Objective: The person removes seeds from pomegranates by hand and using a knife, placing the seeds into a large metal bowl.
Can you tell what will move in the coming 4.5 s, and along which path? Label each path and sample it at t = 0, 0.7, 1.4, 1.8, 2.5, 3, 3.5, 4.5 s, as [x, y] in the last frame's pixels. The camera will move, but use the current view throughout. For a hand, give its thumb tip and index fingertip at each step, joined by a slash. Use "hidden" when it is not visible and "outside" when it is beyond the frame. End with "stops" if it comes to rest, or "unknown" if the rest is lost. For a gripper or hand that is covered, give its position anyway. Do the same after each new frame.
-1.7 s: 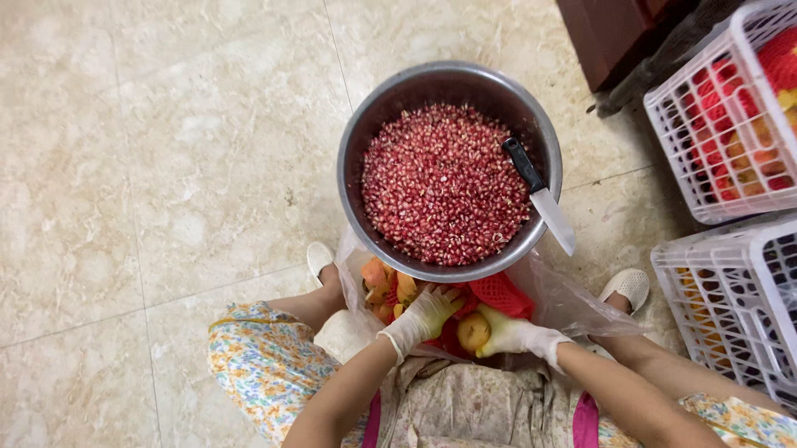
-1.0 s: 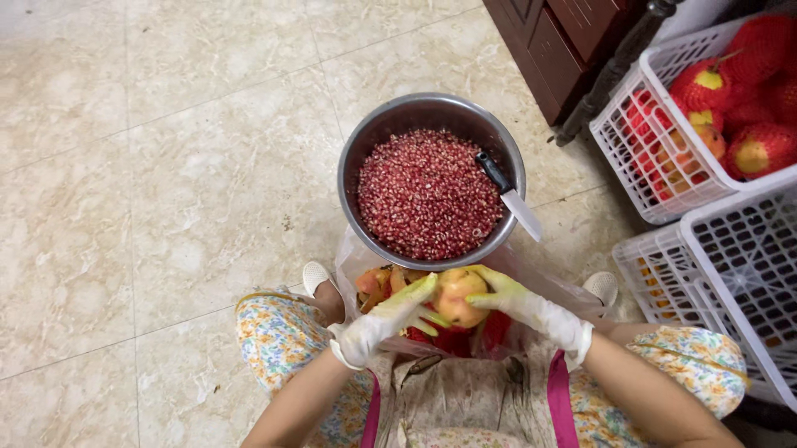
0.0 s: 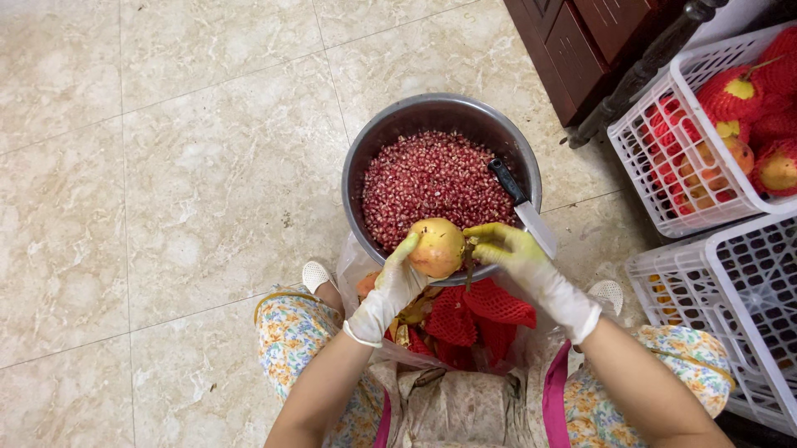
yellow pomegranate: [436, 248] [393, 224] [394, 223] [400, 218] [429, 228] [431, 231] [432, 242] [427, 247]
black-handled knife: [522, 204] [522, 204] [528, 214] [523, 227] [507, 301] [509, 296] [512, 277] [512, 269]
left hand: [412, 233]/[439, 226] [384, 222]/[382, 205] [355, 214]/[386, 202] [363, 211]/[401, 200] [438, 248]/[419, 204] [451, 254]/[420, 206] [422, 238]/[429, 218] [398, 220]/[447, 233]
right hand: [478, 247]/[471, 233] [455, 323]/[437, 302] [524, 204]/[511, 203] [526, 224]/[515, 211] [478, 264]/[473, 222] [465, 252]/[460, 225] [472, 264]/[464, 227] [477, 270]/[461, 241]

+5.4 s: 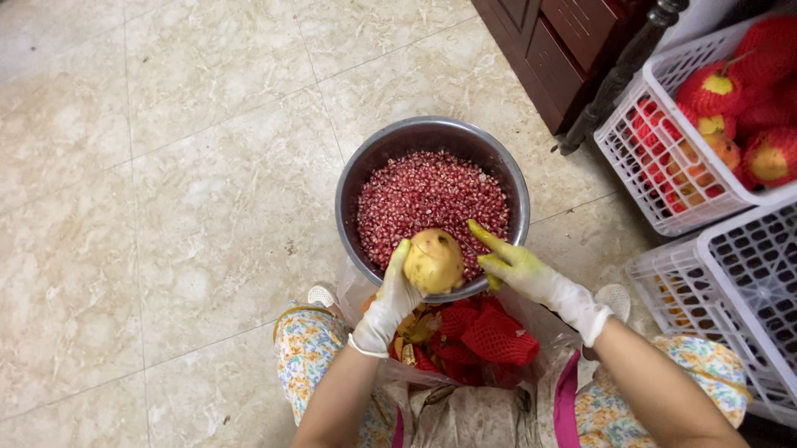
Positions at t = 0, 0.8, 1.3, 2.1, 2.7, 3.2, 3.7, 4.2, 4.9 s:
yellow pomegranate: [433, 261] [437, 256] [403, 220] [367, 213] [367, 213] [367, 213] [367, 213] [372, 208] [435, 236]
black-handled knife: hidden [489, 297] [517, 280] [502, 302] [496, 333] [500, 341] [510, 322] [521, 301] [515, 305]
round pomegranate rind cap: hidden [450, 226] [476, 213] [449, 252] hidden hidden hidden hidden hidden
left hand: [403, 240]/[436, 240] [438, 251]/[426, 231] [427, 240]/[399, 201] [443, 230]/[447, 229] [453, 203]/[453, 193] [476, 165]/[475, 161] [459, 294]/[467, 283] [400, 215]/[367, 195] [416, 222]/[422, 210]
right hand: [477, 267]/[467, 228] [465, 247]/[458, 233] [501, 216]/[504, 252] [471, 249]/[477, 284] [460, 329]/[459, 323] [470, 341]/[461, 310] [488, 290]/[478, 269] [481, 254]/[468, 237] [473, 264]/[461, 237]

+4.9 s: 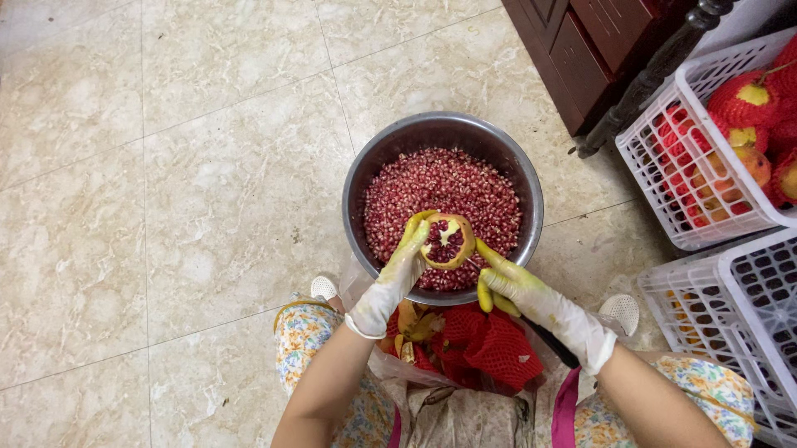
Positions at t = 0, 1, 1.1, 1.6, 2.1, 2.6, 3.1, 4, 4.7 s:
black-handled knife: [526, 319] [491, 288] [491, 287] [513, 311] [521, 311] [520, 300] [544, 325] [524, 322] hidden
left hand: [428, 225]/[435, 212] [452, 235]/[439, 221] [451, 235]/[439, 222] [448, 233]/[440, 223] [449, 236]/[436, 218] [447, 235]/[440, 218] [415, 216]/[419, 212] [454, 246]/[443, 212] [418, 219]/[439, 218]
right hand: [484, 274]/[474, 244] [462, 269]/[468, 226] [463, 268]/[468, 226] [477, 248]/[472, 229] [480, 257]/[468, 236] [492, 243]/[474, 243] [505, 272]/[477, 269] [472, 274]/[466, 244] [479, 267]/[477, 226]

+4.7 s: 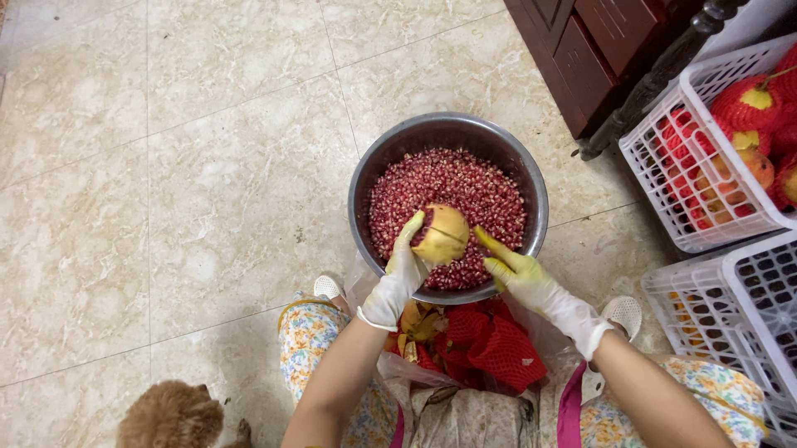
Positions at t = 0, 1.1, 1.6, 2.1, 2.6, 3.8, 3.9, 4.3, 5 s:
left hand: [420, 216]/[440, 215] [420, 216]/[450, 225] [447, 234]/[426, 205] [443, 234]/[438, 206] [423, 223]/[440, 220] [421, 219]/[435, 212] [432, 220]/[427, 207] [451, 235]/[436, 199] [415, 218]/[434, 215]
right hand: [480, 264]/[479, 223] [482, 266]/[480, 225] [472, 265]/[464, 238] [474, 267]/[468, 235] [479, 265]/[477, 230] [478, 268]/[477, 226] [472, 269]/[470, 233] [471, 260]/[464, 232] [483, 264]/[478, 226]

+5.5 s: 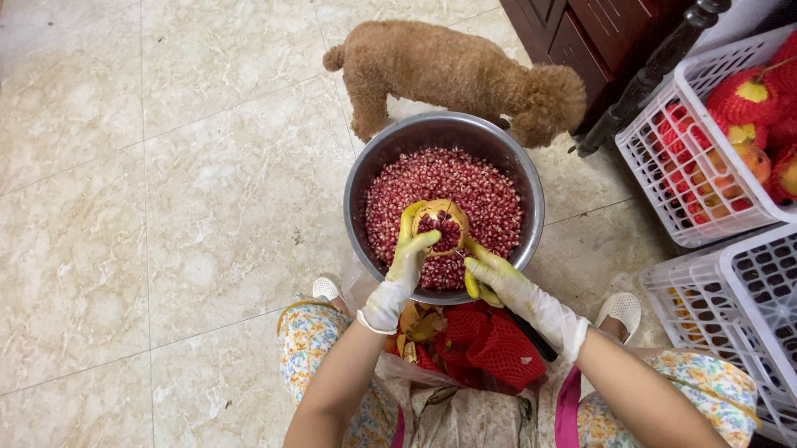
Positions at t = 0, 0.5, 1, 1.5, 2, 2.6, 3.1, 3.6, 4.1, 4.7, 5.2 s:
yellow pomegranate: [441, 228] [455, 240] [446, 229] [443, 214] [441, 229] [430, 225] [431, 219] [431, 225] [422, 222] [422, 203] [422, 203]
black-handled knife: [508, 310] [509, 304] [511, 299] [485, 282] [489, 282] [490, 288] [474, 286] [492, 288] [497, 264] [546, 300] [573, 243]
pomegranate wedge: hidden hidden hidden hidden hidden hidden hidden [401, 226] [414, 223] [419, 233] [409, 202]
left hand: [437, 235]/[424, 204] [421, 223]/[453, 232] [441, 226]/[434, 209] [454, 240]/[427, 208] [433, 225]/[442, 219] [406, 215]/[428, 215] [408, 219]/[422, 214] [424, 219]/[407, 213] [420, 212]/[414, 204] [414, 218]/[417, 216] [395, 191]/[404, 185]
right hand: [468, 261]/[456, 237] [467, 273]/[472, 221] [460, 239]/[465, 216] [461, 213]/[447, 230] [453, 226]/[451, 217] [446, 248]/[439, 234] [433, 252]/[446, 218] [440, 266]/[456, 215] [457, 246]/[482, 191] [521, 252]/[517, 253] [617, 196]/[569, 202]

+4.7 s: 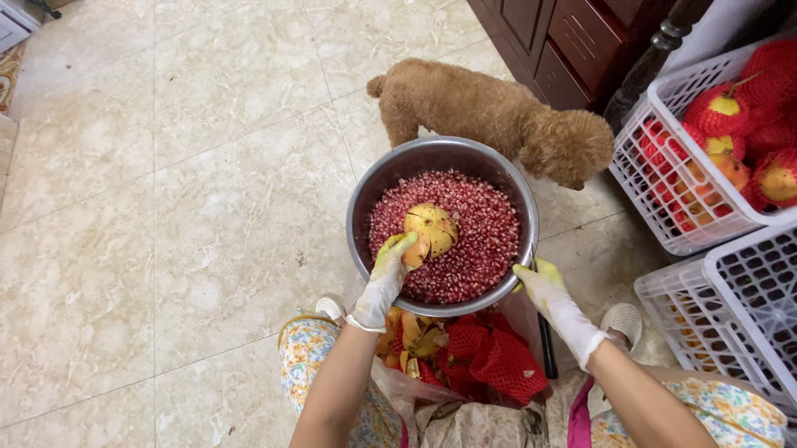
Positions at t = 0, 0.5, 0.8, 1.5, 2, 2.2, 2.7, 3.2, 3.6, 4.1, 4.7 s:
black-handled knife: [542, 314] [562, 255] [472, 251] [464, 241] [452, 255] [449, 257] [453, 236] [450, 259] [453, 243] [455, 247] [464, 240]
pomegranate wedge: [416, 250] [406, 220] [422, 232] [437, 228] [438, 233] [437, 233] [434, 222] [439, 233] [434, 224] [439, 228] [438, 231]
left hand: [411, 235]/[413, 233] [391, 210]/[401, 204] [405, 224]/[418, 217] [420, 229]/[433, 221] [423, 221]/[434, 216] [423, 219]/[434, 213] [422, 223]/[436, 212] [427, 235]/[438, 223] [427, 234]/[435, 221] [427, 230]/[432, 221] [435, 219]/[441, 210]
right hand: [515, 268]/[511, 268] [601, 209]/[557, 217] [480, 284]/[469, 252] [465, 282]/[460, 267] [461, 280]/[455, 278] [458, 282]/[454, 276] [464, 279]/[458, 276] [459, 283]/[454, 286] [465, 280]/[459, 275] [463, 271]/[458, 270] [473, 261]/[467, 258]

